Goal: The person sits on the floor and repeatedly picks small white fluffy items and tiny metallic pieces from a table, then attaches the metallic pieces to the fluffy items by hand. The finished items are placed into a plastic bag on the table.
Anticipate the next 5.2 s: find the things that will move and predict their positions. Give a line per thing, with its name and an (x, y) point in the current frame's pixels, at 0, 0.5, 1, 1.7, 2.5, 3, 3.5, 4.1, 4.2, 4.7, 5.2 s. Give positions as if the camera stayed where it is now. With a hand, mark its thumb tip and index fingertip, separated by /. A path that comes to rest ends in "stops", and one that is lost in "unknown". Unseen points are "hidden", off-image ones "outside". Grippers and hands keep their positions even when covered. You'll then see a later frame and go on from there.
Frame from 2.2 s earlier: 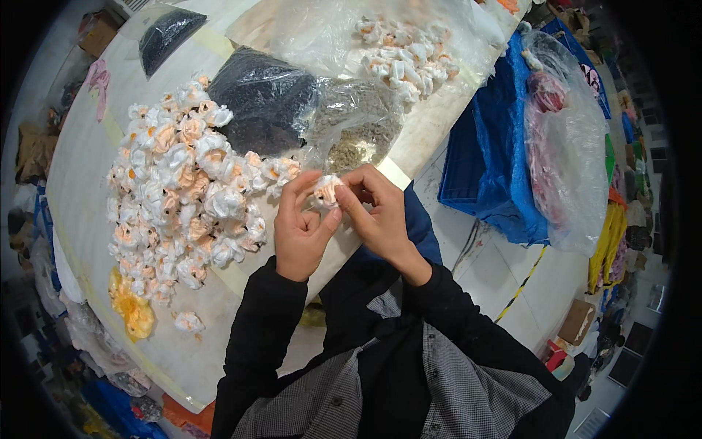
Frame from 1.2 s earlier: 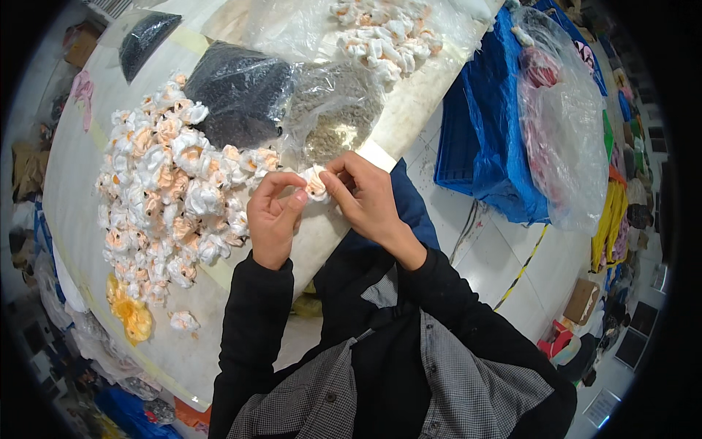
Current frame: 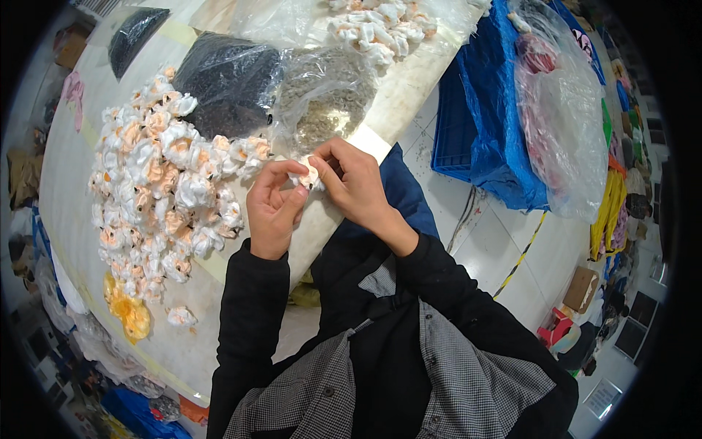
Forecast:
small white and peach plush piece: (308, 175) (298, 174) (296, 187) (293, 176) (298, 176) (298, 176) (296, 177) (287, 174) (286, 174) (281, 186) (295, 190)
left hand: (305, 187)/(299, 168) (295, 184)/(294, 167) (305, 183)/(306, 170) (294, 177)/(293, 169) (300, 179)/(296, 170) (299, 180)/(295, 168) (298, 179)/(291, 175) (297, 181)/(290, 175) (297, 182)/(290, 176) (292, 181)/(286, 179) (303, 188)/(297, 179)
right hand: (311, 163)/(319, 160) (305, 183)/(313, 173) (313, 179)/(316, 176) (322, 124)/(325, 119) (327, 124)/(329, 118) (325, 128)/(324, 120) (313, 124)/(317, 120) (310, 174)/(307, 164) (307, 176)/(303, 166) (299, 181)/(295, 169) (309, 183)/(315, 176)

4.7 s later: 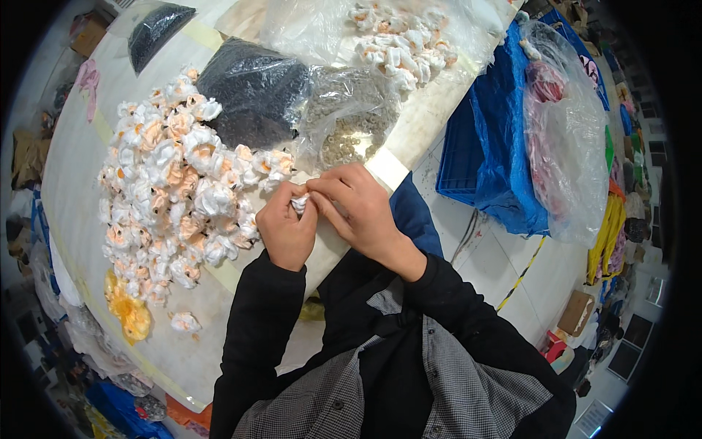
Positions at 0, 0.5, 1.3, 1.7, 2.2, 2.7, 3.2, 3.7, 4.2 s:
small white and peach plush piece: (299, 201) (313, 206) (320, 210) (321, 211) (315, 208) (324, 188) (322, 181) (321, 186) (318, 192)
left hand: (310, 196)/(304, 194) (320, 204)/(316, 196) (325, 209)/(322, 201) (328, 211)/(322, 205) (322, 210)/(318, 201) (324, 207)/(313, 186) (318, 198)/(305, 170) (317, 198)/(303, 172) (320, 197)/(318, 178)
right hand: (318, 197)/(317, 186) (328, 200)/(335, 194) (333, 207)/(339, 198) (334, 207)/(340, 200) (331, 208)/(337, 202) (338, 183)/(338, 172) (333, 188)/(337, 177) (332, 189)/(339, 184) (328, 181)/(332, 173)

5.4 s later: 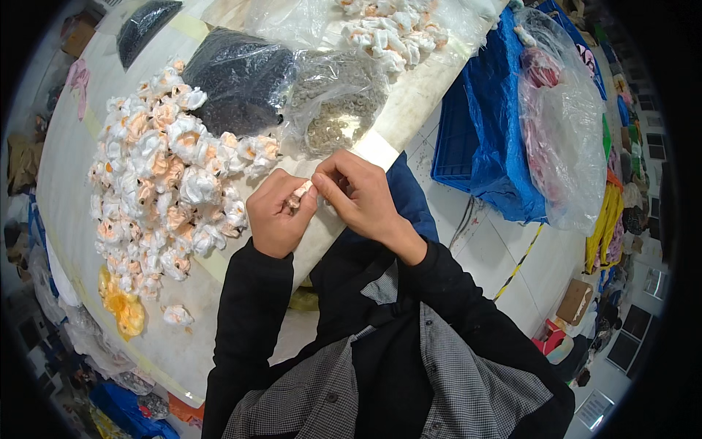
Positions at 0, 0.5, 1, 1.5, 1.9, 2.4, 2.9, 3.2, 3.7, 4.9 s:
small white and peach plush piece: (301, 194) (299, 193) (301, 192) (297, 189) (296, 190) (297, 188) (307, 190) (311, 191) (313, 196) (332, 42)
left hand: (312, 189)/(308, 185) (309, 187)/(304, 187) (300, 183)/(298, 188) (298, 182)/(297, 188) (301, 182)/(297, 186) (304, 182)/(299, 183) (315, 187)/(310, 187) (317, 189)/(313, 188) (317, 195)/(315, 191) (245, 179)/(220, 142)
right hand: (316, 181)/(323, 178) (319, 172)/(328, 168) (314, 128)/(320, 123) (317, 144)/(320, 135) (316, 178)/(310, 167) (315, 178)/(312, 167) (324, 181)/(331, 174) (326, 184)/(333, 178) (324, 191)/(330, 183) (337, 54)/(340, 52)

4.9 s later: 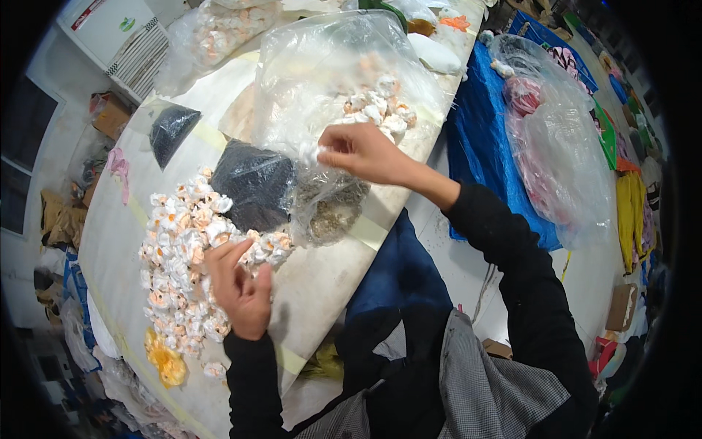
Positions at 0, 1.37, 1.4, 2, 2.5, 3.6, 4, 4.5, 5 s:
small white and peach plush piece: hidden (330, 254) (327, 251) (313, 249) (316, 260) (316, 256) (315, 257) (314, 257) (320, 262)
left hand: (266, 265)/(246, 240) (328, 265)/(328, 252) (326, 263)/(325, 250) (317, 255)/(316, 239) (321, 259)/(319, 252) (322, 253)/(316, 255) (319, 256)/(313, 256) (321, 254)/(315, 254) (328, 261)/(323, 256)
right hand: (322, 162)/(326, 157) (338, 227)/(344, 230) (339, 229)/(346, 230) (328, 250)/(331, 246) (331, 255)/(336, 250) (323, 221)/(326, 217) (324, 233)/(326, 229) (323, 245)/(322, 247) (332, 255)/(335, 250)

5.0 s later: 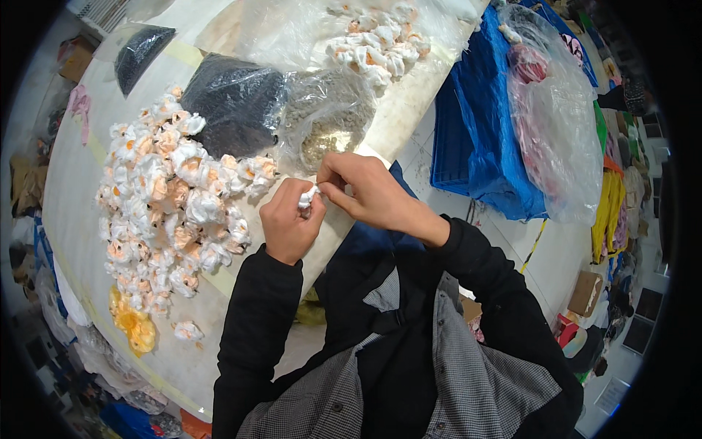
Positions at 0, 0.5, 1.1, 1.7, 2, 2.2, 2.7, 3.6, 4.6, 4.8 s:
small white and peach plush piece: (308, 196) (312, 201) (313, 205) (306, 176) (305, 177) (307, 180) (319, 209) (306, 192) (326, 199) (331, 199)
left hand: (316, 195)/(311, 189) (321, 199)/(315, 194) (320, 201)/(318, 192) (308, 184)/(295, 175) (303, 182)/(296, 174) (299, 183)/(298, 173) (327, 205)/(322, 196) (307, 186)/(306, 178) (328, 198)/(328, 190) (329, 199)/(329, 190)
right hand: (324, 187)/(328, 181) (328, 195)/(332, 186) (327, 200)/(330, 191) (333, 184)/(337, 175) (324, 189)/(329, 181) (326, 190)/(329, 183) (331, 198)/(334, 192) (333, 190)/(355, 179) (347, 179)/(341, 176) (345, 181)/(340, 177)

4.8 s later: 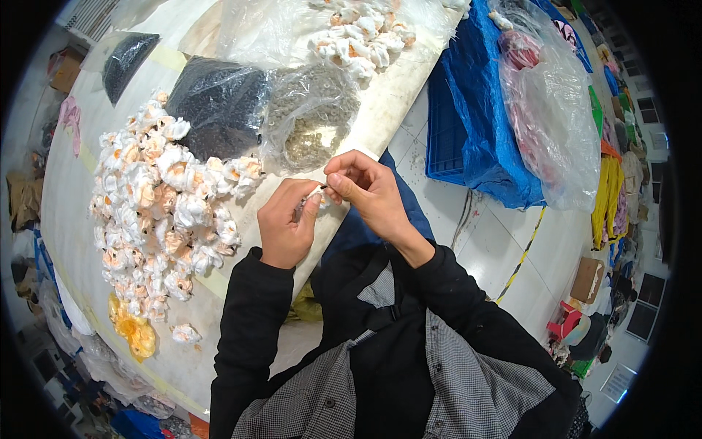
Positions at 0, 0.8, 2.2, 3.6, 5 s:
small white and peach plush piece: (318, 195) (316, 197) (312, 187) (326, 200) (297, 185)
left hand: (316, 196)/(317, 187) (316, 198)/(317, 187) (302, 192)/(295, 183) (316, 201)/(308, 191) (296, 187)/(294, 175)
right hand: (331, 177)/(326, 173) (328, 193)/(333, 190) (311, 199)/(306, 176) (325, 204)/(322, 186) (306, 194)/(309, 190)

